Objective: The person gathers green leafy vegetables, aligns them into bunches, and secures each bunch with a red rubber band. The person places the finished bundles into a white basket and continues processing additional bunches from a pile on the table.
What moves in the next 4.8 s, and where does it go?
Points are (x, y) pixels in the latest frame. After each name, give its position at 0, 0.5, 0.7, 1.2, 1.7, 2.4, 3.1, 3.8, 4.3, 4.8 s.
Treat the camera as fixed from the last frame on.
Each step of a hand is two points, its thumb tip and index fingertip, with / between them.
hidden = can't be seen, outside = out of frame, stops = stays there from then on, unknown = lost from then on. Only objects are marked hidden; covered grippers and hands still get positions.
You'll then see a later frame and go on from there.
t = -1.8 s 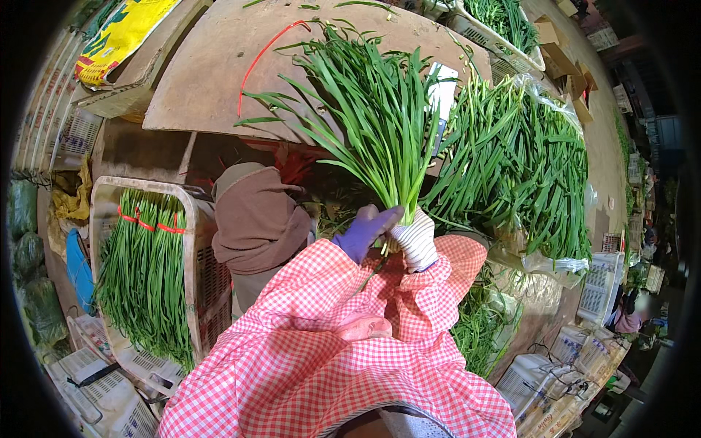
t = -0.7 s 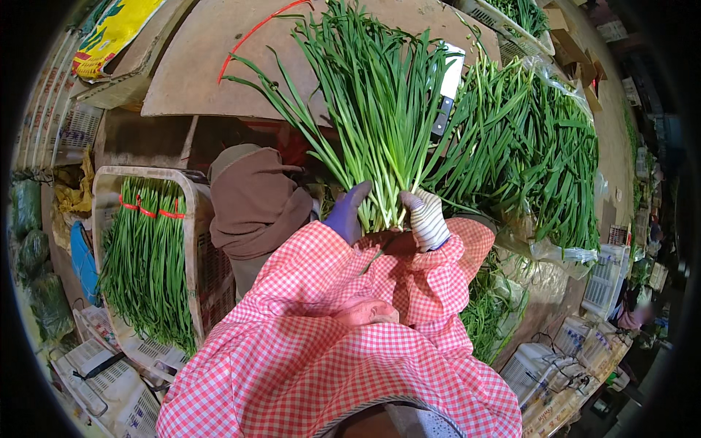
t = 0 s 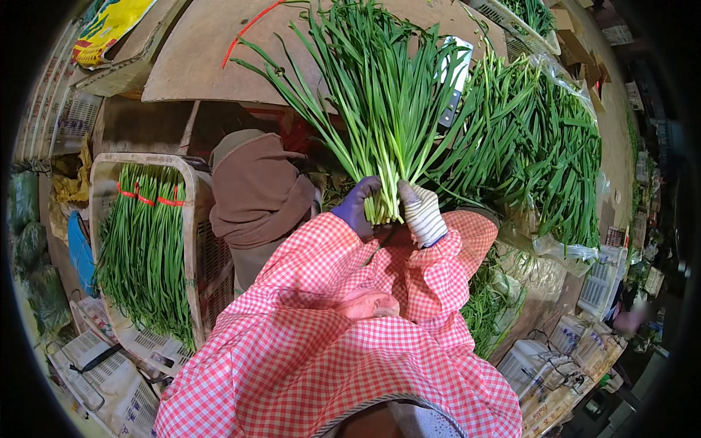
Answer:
bunch of garlic chives: (378, 109) (375, 107) (373, 105) (375, 101) (376, 98) (377, 101) (408, 87) (456, 89) (508, 49) hidden
red tie band: (250, 24) (250, 24) (250, 24) (250, 24) (250, 24) (250, 24) (250, 24) (250, 24) (262, 9) (300, 42)
left hand: (383, 185)/(392, 187) (378, 171)/(404, 177) (377, 173)/(404, 176) (371, 174)/(401, 180) (389, 184)/(398, 185) (390, 184)/(401, 183) (425, 229)/(406, 212) (393, 181)/(377, 138) (232, 54)/(228, 49) (285, 85)/(285, 82)
right hand: (402, 183)/(393, 190) (424, 189)/(426, 188) (411, 167)/(412, 155) (398, 160)/(397, 140) (384, 199)/(383, 181) (488, 260)/(487, 253) (402, 182)/(412, 166) (431, 172)/(431, 162) (479, 142)/(478, 132) outside

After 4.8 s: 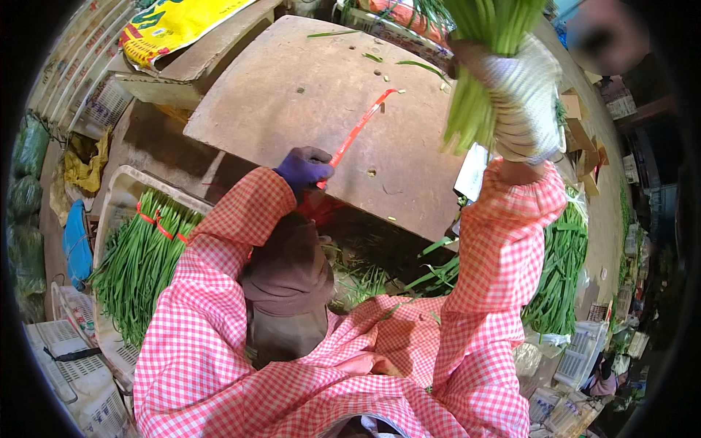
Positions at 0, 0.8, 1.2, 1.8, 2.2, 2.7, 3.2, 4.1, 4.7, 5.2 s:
bunch of garlic chives: (493, 27) (305, 119) (325, 128) (315, 127) (330, 130) (330, 126) (343, 124) stops
red tie band: (353, 135) (365, 145) (382, 106) stops
cleaver with black handle: (471, 175) (471, 175) (471, 175) (471, 175) (471, 175) (471, 175) (471, 175) (471, 175) (499, 165) (540, 166)
left hand: (331, 173)/(329, 167) (338, 185)/(334, 170) (296, 144)/(290, 132) (241, 123)/(241, 120) (244, 112)/(233, 87) (385, 178)/(400, 134) (365, 173)/(396, 153) (448, 233)/(471, 222) (452, 177)/(457, 172) (517, 200)/(504, 170)
right hand: (450, 52)/(457, 41) (393, 175)/(402, 128) (430, 173)/(437, 152) (402, 165)/(405, 142) (448, 193)/(448, 192) (417, 187)/(420, 191) (419, 192)/(423, 199) (503, 220)/(504, 215) (522, 219)/(538, 213) (506, 225)/(523, 208)

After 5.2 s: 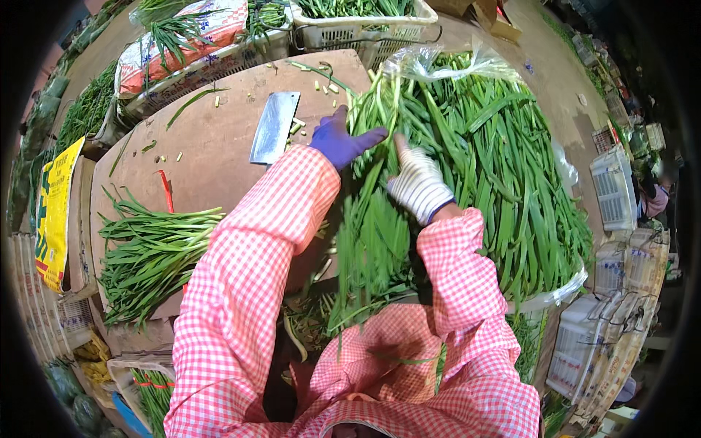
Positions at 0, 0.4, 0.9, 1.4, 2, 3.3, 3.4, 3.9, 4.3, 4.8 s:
bunch of garlic chives: (375, 203) (372, 202) (320, 213) (326, 213) (328, 228) (328, 227) (325, 231) (281, 304) (217, 387) (270, 385)
left hand: (380, 137)/(345, 112) (386, 121)/(367, 116) (285, 129)/(289, 129) (297, 125)/(305, 128) (321, 152)/(327, 149) (325, 164)/(334, 160) (332, 188)/(334, 175) (232, 269)/(234, 241) (109, 373)/(86, 296) (223, 430)/(270, 343)
right hand: (393, 176)/(402, 135) (359, 212)/(360, 175) (423, 140)/(433, 114) (382, 183)/(387, 172) (362, 221)/(373, 216) (346, 193)/(341, 183) (331, 202)/(328, 192) (349, 293)/(343, 281) (418, 305)/(413, 295) (283, 416)/(268, 341)

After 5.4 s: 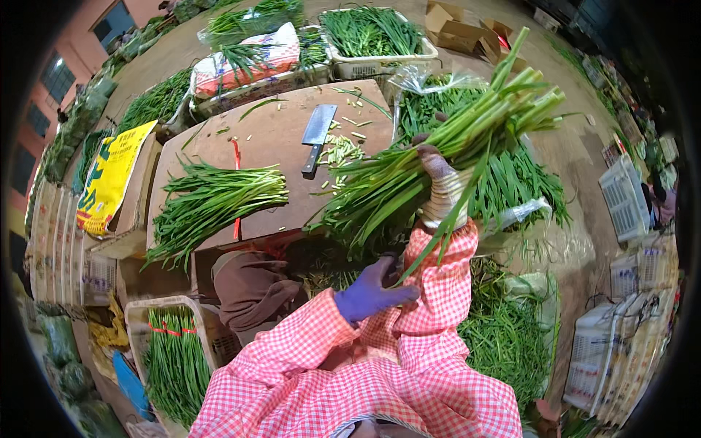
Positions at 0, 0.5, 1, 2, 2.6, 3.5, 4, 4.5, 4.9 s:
bunch of garlic chives: (438, 159) (374, 182) (293, 116) (335, 114) (210, 256) (231, 337) (230, 310) stops
left hand: (416, 292)/(411, 263) (296, 147)/(328, 135) (286, 89)/(299, 86) (364, 96)/(352, 81) (188, 246)/(195, 250) (189, 342)/(198, 325) (180, 322)/(181, 314) (186, 318)/(187, 309) (180, 319)/(186, 312)
right hand: (422, 149)/(443, 123) (393, 195)/(409, 158) (410, 239)/(411, 233) (315, 123)/(327, 107) (315, 296)/(309, 274) (288, 283)/(291, 276) (359, 274)/(367, 272) (308, 260)/(309, 266) (385, 253)/(390, 243)

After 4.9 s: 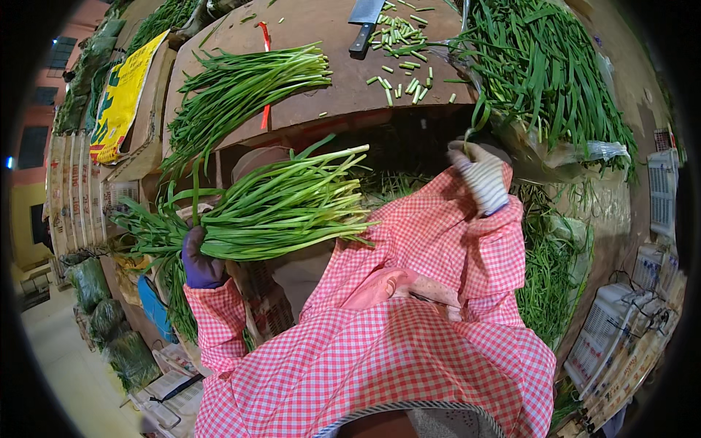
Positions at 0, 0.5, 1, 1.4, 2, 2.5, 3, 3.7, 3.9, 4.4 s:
bunch of garlic chives: (257, 214) (256, 232) (257, 240) (264, 248) (264, 242) (269, 236) (280, 222) (390, 215) (392, 212) (407, 209)
left hand: (196, 235)/(203, 225) (186, 225)/(202, 213) (191, 229)/(204, 219) (193, 231)/(205, 222) (197, 238)/(208, 227) (201, 235)/(215, 220) (201, 220)/(212, 204) (335, 194)/(343, 191) (344, 194)/(351, 189) (354, 188)/(367, 183)
right hand: (449, 155)/(453, 144) (385, 197)/(383, 192) (292, 196)/(303, 180) (341, 190)/(343, 166) (423, 172)/(422, 169) (343, 192)/(337, 184) (358, 207)/(355, 191) (505, 277)/(516, 269) (487, 249)/(493, 237) (493, 239)/(491, 237)

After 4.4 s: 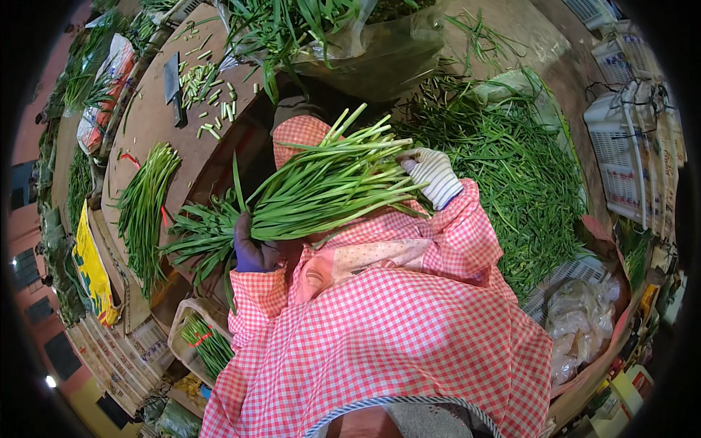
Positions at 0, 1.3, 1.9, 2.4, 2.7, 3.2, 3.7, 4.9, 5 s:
bunch of garlic chives: (301, 197) (299, 195) (295, 193) (289, 194) (285, 194) (283, 185) (289, 195) stops
left hand: (245, 216)/(253, 205) (239, 212)/(250, 200) (232, 200)/(247, 175) (236, 195)/(250, 175) (242, 188)/(250, 176) (215, 191)/(240, 167) (227, 181)/(232, 183) (240, 205)/(242, 192) (240, 204)/(243, 190)
right hand: (398, 159)/(399, 157) (523, 183)/(531, 185) (617, 84)/(609, 73) (319, 81)/(314, 59) (404, 154)/(417, 138) (252, 212)/(257, 188) (396, 135)/(409, 112) (466, 134)/(469, 132) (467, 130)/(470, 122)

